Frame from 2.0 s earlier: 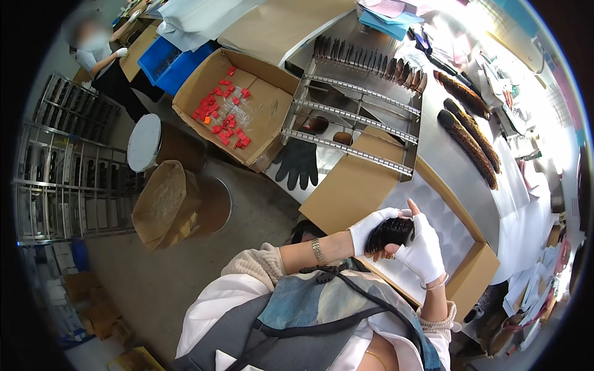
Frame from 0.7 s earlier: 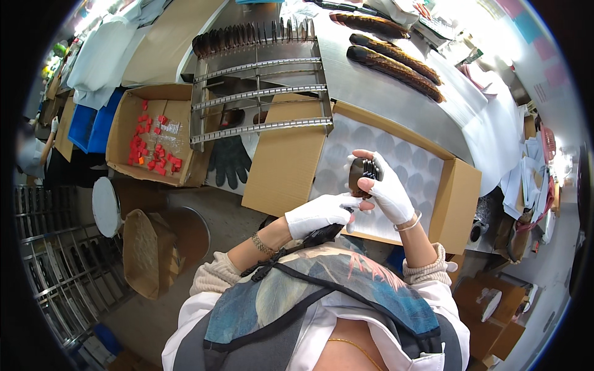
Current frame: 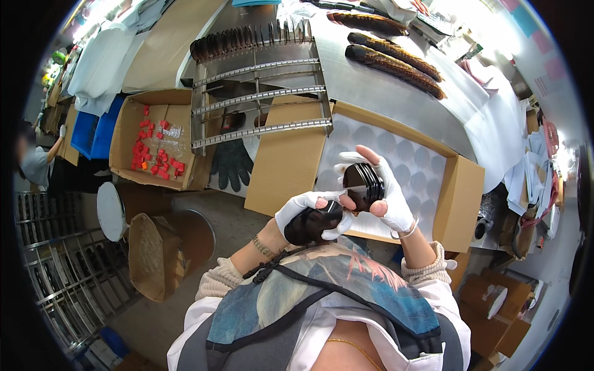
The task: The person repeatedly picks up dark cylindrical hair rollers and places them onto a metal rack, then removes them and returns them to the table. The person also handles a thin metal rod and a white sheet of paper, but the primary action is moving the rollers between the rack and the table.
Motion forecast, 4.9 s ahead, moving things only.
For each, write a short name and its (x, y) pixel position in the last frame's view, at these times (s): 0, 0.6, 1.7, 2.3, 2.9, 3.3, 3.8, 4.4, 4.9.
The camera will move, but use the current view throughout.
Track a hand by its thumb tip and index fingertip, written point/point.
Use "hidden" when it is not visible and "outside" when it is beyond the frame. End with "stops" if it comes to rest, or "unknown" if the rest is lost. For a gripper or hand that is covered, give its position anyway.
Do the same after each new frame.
stack of dark lenses: (363, 185) (342, 167) (211, 119) (202, 79) (220, 75) (214, 74) (220, 73) (219, 76) (216, 78)
stack of dark lenses: (313, 224) (298, 235) (204, 188) (215, 199) (209, 201) (216, 201) stops
left hand: (321, 200)/(352, 204) (332, 215)/(348, 206) (204, 155)/(232, 142) (210, 171)/(240, 166) (203, 173)/(229, 166) (211, 168)/(238, 162) (209, 173)/(238, 165) (211, 169)/(233, 162) (208, 171)/(229, 165)
right hand: (375, 209)/(353, 149) (340, 173)/(336, 138) (192, 124)/(204, 102) (199, 92)/(183, 75) (225, 86)/(204, 66) (218, 85)/(202, 63) (227, 83)/(214, 58) (220, 86)/(213, 64) (223, 91)/(211, 72)

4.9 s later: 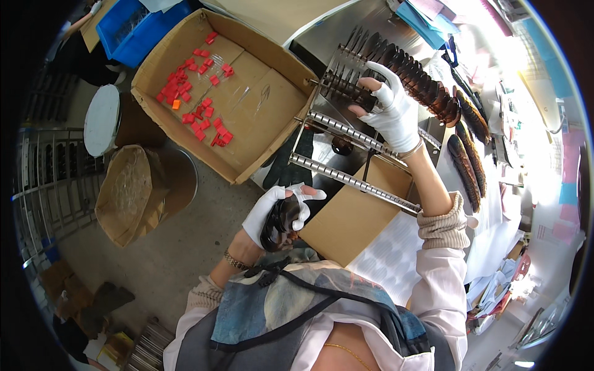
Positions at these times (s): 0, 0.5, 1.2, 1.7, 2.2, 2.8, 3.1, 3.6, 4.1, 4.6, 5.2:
stack of dark lenses: (353, 87) (367, 90) (361, 90) (359, 88) (360, 89) (372, 99) stops
stack of dark lenses: (280, 223) (281, 226) (283, 228) (284, 228) (284, 231) (299, 240) (333, 260) (375, 271) (398, 255) (407, 258) (412, 264)
left hand: (289, 190)/(313, 194) (291, 194)/(315, 197) (294, 196)/(318, 202) (295, 196)/(319, 199) (292, 197)/(316, 205) (307, 204)/(329, 208) (321, 206)/(355, 208) (375, 231)/(391, 241) (389, 253)/(401, 265) (396, 281)/(396, 274) (396, 285)/(401, 279)
right hand: (353, 108)/(362, 83) (372, 109)/(390, 86) (366, 114)/(374, 83) (371, 112)/(375, 78) (371, 118)/(382, 84) (380, 133)/(413, 90) (330, 288)/(325, 237) (363, 289)/(379, 261) (381, 271)/(394, 241) (391, 276)/(414, 248) (392, 274)/(419, 254)

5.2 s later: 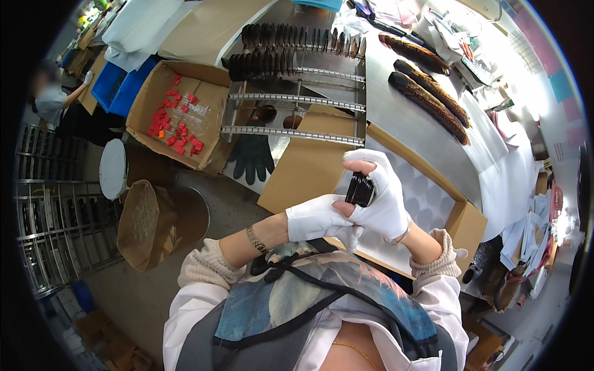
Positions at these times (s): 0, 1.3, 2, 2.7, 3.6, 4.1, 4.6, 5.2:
stack of dark lenses: (360, 190) (335, 89) (304, 64) (338, 70) (342, 70) (333, 70) (335, 70) (362, 71)
left hand: (356, 224)/(365, 219) (325, 141)/(333, 151) (281, 82)/(285, 48) (319, 82)/(327, 45) (312, 87)/(321, 52) (312, 86)/(320, 52) (311, 87)/(320, 53) (351, 91)/(359, 59)
right hand: (337, 206)/(345, 165) (355, 76)/(328, 71) (303, 77)/(300, 54) (344, 89)/(337, 62) (346, 83)/(346, 60) (341, 89)/(343, 66) (345, 92)/(341, 66) (365, 87)/(364, 55)

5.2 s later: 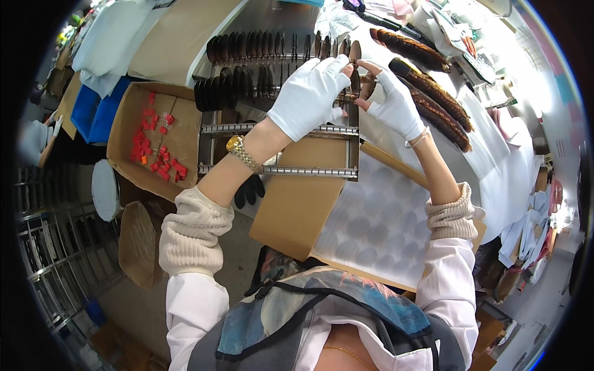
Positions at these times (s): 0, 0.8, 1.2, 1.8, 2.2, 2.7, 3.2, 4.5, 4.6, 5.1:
stack of dark lenses: (353, 85) (340, 89) (335, 88) (327, 84) (322, 82) (315, 79) stops
long stack of dark brown lenses: (436, 113) (436, 113) (436, 113) (436, 113) (436, 113) (418, 105) (418, 127) (319, 232) (315, 235) (314, 267)
small stack of dark lenses: hidden hidden hidden hidden hidden hidden hidden (359, 216) (372, 206) (361, 220)
left hand: (340, 109)/(349, 71) (327, 105)/(335, 67) (326, 95)/(328, 55) (345, 96)/(359, 62) (413, 133)/(421, 110) (405, 113)/(394, 89) (410, 106)/(403, 95) (324, 200)/(343, 206) (323, 204)/(341, 209) (338, 256)/(358, 251)
right hand: (356, 103)/(354, 64) (347, 108)/(345, 69) (344, 103)/(344, 62) (471, 111)/(476, 97) (468, 145)/(470, 141) (446, 119)/(459, 105) (430, 109)/(431, 114) (346, 234)/(351, 189) (366, 216)/(365, 177) (359, 243)/(353, 191)

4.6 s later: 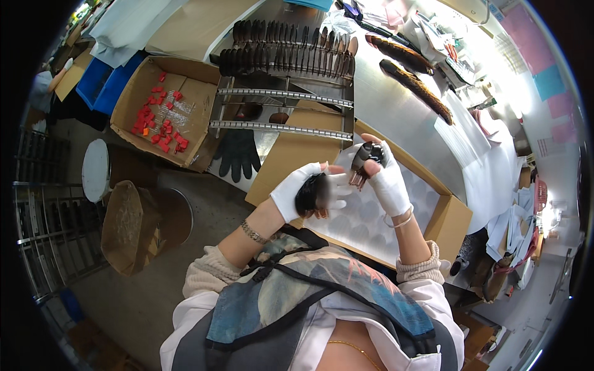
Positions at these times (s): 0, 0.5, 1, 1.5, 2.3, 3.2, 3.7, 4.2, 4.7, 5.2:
long stack of dark brown lenses: (313, 196) (314, 222) (302, 215) (245, 215) (220, 175) (193, 167) (181, 151) (183, 135) (200, 133) (202, 136)
small stack of dark lenses: (368, 160) (359, 169) (344, 173) (277, 135) (239, 103) (237, 87) (225, 92) (246, 91) (261, 91) (263, 95)
left hand: (322, 163)/(338, 171) (337, 206)/(356, 207) (311, 190)/(334, 191) (269, 193)/(294, 174) (242, 156)/(262, 154) (204, 141)/(229, 129) (185, 128)/(203, 114) (188, 112)/(205, 99) (206, 112)/(226, 105) (205, 114)/(225, 100)
right hand: (364, 162)/(360, 140) (359, 182)/(350, 149) (360, 196)/(334, 143) (273, 139)/(277, 115) (228, 115)/(244, 88) (229, 105)/(229, 77) (220, 106)/(213, 83) (255, 113)/(246, 84) (267, 108)/(266, 79) (268, 110)/(270, 83)

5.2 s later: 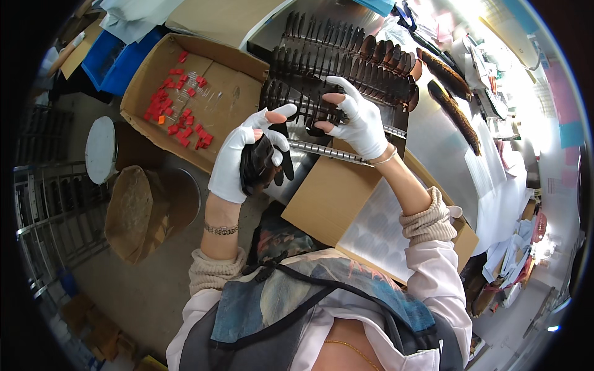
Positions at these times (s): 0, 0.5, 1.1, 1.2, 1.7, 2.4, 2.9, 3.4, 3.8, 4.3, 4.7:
long stack of dark brown lenses: (257, 164) (250, 171) (250, 175) (251, 175) (248, 176) (252, 176) (254, 182) (265, 204) (271, 209) (280, 221) (307, 226)
small stack of dark lenses: (317, 109) (315, 109) (329, 107) (332, 107) (332, 109) (334, 107) (308, 107) (296, 105) (291, 100) (311, 99) (311, 99)
left hand: (256, 131)/(281, 116) (245, 137)/(268, 120) (246, 142)/(268, 128) (247, 142)/(268, 127) (243, 145)/(265, 129) (247, 144)/(270, 128) (249, 151)/(270, 135) (265, 173)/(291, 158) (269, 177)/(294, 166) (281, 189)/(303, 182) (310, 197)/(330, 190)
right hand: (321, 126)/(329, 98) (320, 128)/(327, 102) (339, 131)/(342, 92) (340, 129)/(347, 91) (344, 135)/(344, 95) (349, 132)/(348, 95) (337, 135)/(350, 78) (295, 123)/(294, 78) (294, 114)/(295, 74) (342, 107)/(358, 80) (347, 128)/(353, 83)

